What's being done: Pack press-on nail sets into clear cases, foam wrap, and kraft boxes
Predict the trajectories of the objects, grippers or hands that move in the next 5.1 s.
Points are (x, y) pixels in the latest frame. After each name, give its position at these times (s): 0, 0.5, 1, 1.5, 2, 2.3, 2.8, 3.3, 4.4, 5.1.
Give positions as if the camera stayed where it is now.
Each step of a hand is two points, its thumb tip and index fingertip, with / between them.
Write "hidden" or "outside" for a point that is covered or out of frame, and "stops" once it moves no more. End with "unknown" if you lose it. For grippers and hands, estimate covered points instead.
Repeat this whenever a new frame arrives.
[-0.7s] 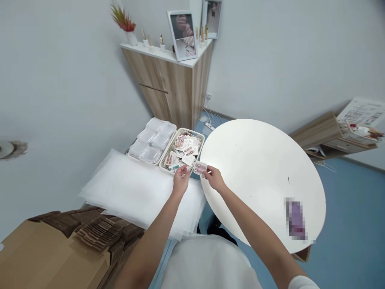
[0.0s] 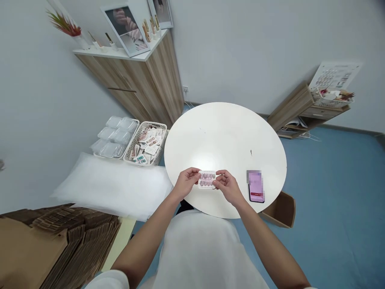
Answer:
card of pink press-on nails: (207, 179) (205, 170) (198, 165) (195, 168) (191, 165) (184, 159) (178, 149) stops
left hand: (201, 174)/(203, 172) (199, 162)/(201, 162) (190, 170)/(192, 156) (188, 177)/(192, 159) (185, 173)/(187, 157) (178, 165)/(181, 152) (173, 155)/(175, 145) (173, 154)/(175, 145) (172, 173)/(172, 167) (115, 164)/(110, 163)
right hand: (215, 182)/(216, 175) (211, 180)/(214, 161) (203, 177)/(207, 159) (202, 179)/(204, 161) (198, 176)/(199, 159) (190, 166)/(190, 153) (182, 155)/(183, 146) (183, 155)/(183, 146) (187, 168)/(185, 164) (145, 159)/(141, 157)

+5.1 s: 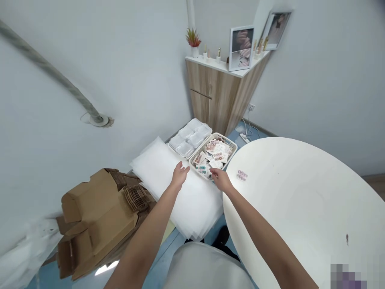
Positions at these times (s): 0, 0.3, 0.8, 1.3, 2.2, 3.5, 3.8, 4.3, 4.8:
clear hinged plastic case: (185, 149) (185, 149) (185, 151) (195, 155) (331, 283) outside outside outside outside
left hand: (189, 167)/(182, 162) (179, 157)/(177, 154) (175, 153)/(181, 151) (184, 158)/(188, 157) (327, 278)/(316, 266) outside/(339, 268) outside/(339, 262) outside/(343, 282) outside/(346, 288)
right hand: (214, 175)/(209, 170) (194, 158)/(190, 151) (190, 152)/(191, 147) (200, 156)/(202, 153) outside/(347, 284) outside outside outside outside

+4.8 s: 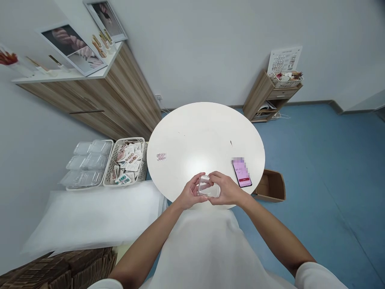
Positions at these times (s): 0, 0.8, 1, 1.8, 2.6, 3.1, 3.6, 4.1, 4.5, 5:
clear hinged plastic case: (208, 186) (209, 185) (210, 185) (210, 187) (211, 181) (208, 174) (202, 174) (207, 179) (206, 174) (205, 167)
left hand: (207, 200)/(206, 174) (208, 196)/(206, 171) (209, 196)/(209, 171) (211, 198)/(211, 176) (201, 181)/(205, 174) (199, 185)/(203, 181) (195, 183)/(196, 179) (202, 185)/(203, 183) (203, 182)/(203, 182) (202, 176)/(200, 171)
right hand: (211, 199)/(210, 189) (211, 197)/(213, 187) (213, 197)/(212, 185) (212, 200)/(212, 187) (216, 177)/(215, 173) (217, 153)/(211, 162) (221, 167)/(217, 164) (215, 188)/(215, 182) (215, 183)/(215, 178) (212, 173)/(212, 169)

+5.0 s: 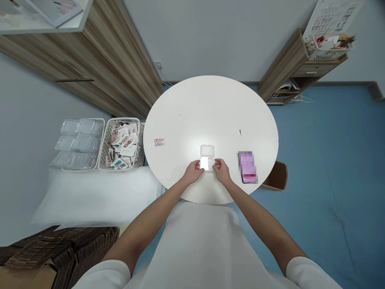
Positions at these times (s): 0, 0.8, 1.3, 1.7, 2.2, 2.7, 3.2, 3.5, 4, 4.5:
card of pink press-on nails: (159, 142) (159, 142) (159, 142) (159, 142) (159, 142) (161, 143) (159, 143) (163, 147) (198, 158) (208, 161)
left hand: (204, 169)/(202, 162) (204, 168)/(203, 161) (203, 170)/(198, 160) (169, 170)/(169, 163) (154, 148)/(154, 140) (157, 149)/(156, 139) (157, 150)/(154, 137) (160, 154)/(158, 139) (194, 168)/(194, 151) (206, 170)/(206, 156)
right hand: (214, 166)/(215, 161) (213, 167)/(213, 158) (213, 168)/(215, 158) (197, 170)/(196, 159) (169, 150)/(167, 141) (166, 147)/(164, 138) (166, 148)/(163, 138) (168, 153)/(169, 140) (204, 168)/(205, 152) (214, 170)/(215, 157)

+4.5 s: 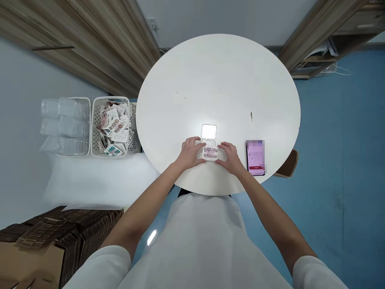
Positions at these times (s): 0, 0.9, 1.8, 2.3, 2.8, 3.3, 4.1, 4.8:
card of pink press-on nails: (210, 152) (208, 148) (208, 148) (208, 152) (207, 172) (199, 189) (203, 183) (204, 182)
clear hinged plastic case: (209, 140) (209, 140) (209, 140) (208, 144) (207, 163) (200, 179) (204, 182) (204, 182)
left hand: (206, 162)/(207, 146) (203, 156)/(205, 142) (196, 155)/(197, 142) (200, 150)/(201, 144) (199, 169)/(202, 162) (189, 185)/(194, 175) (192, 180)/(198, 170) (193, 186)/(195, 167)
right hand: (216, 161)/(218, 147) (213, 155)/(214, 142) (219, 149)/(221, 139) (216, 151)/(215, 144) (219, 173)/(216, 162) (213, 182)/(211, 168) (217, 179)/(214, 171) (213, 190)/(211, 177)

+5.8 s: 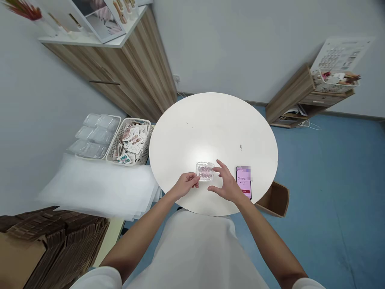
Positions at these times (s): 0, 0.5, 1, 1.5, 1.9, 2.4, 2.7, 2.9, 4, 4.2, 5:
card of pink press-on nails: (205, 172) (192, 166) (164, 155) (160, 147) stops
clear hinged plastic case: (205, 171) (191, 166) (164, 155) (160, 147) stops
white foam wrap sheet: (118, 189) (118, 189) (118, 189) (118, 189) (118, 189) (118, 189) (118, 189) (118, 189) (116, 189) (109, 187) (172, 173)
left hand: (199, 178)/(199, 184) (184, 179)/(180, 159) (159, 163)/(159, 151) (156, 154)/(156, 145) (156, 154)/(157, 145) (157, 154)/(156, 144) (153, 162)/(152, 155) (145, 183)/(144, 179) (123, 203)/(116, 196) (114, 202)/(102, 199) (158, 184)/(159, 170)
right hand: (211, 188)/(213, 168) (195, 177)/(194, 165) (165, 165)/(168, 153) (165, 154)/(163, 145) (165, 154)/(164, 147) (164, 156)/(164, 147) (159, 160)/(158, 154) (151, 175)/(147, 173) (115, 187)/(117, 184) (109, 185)/(108, 184) (180, 194)/(187, 184)

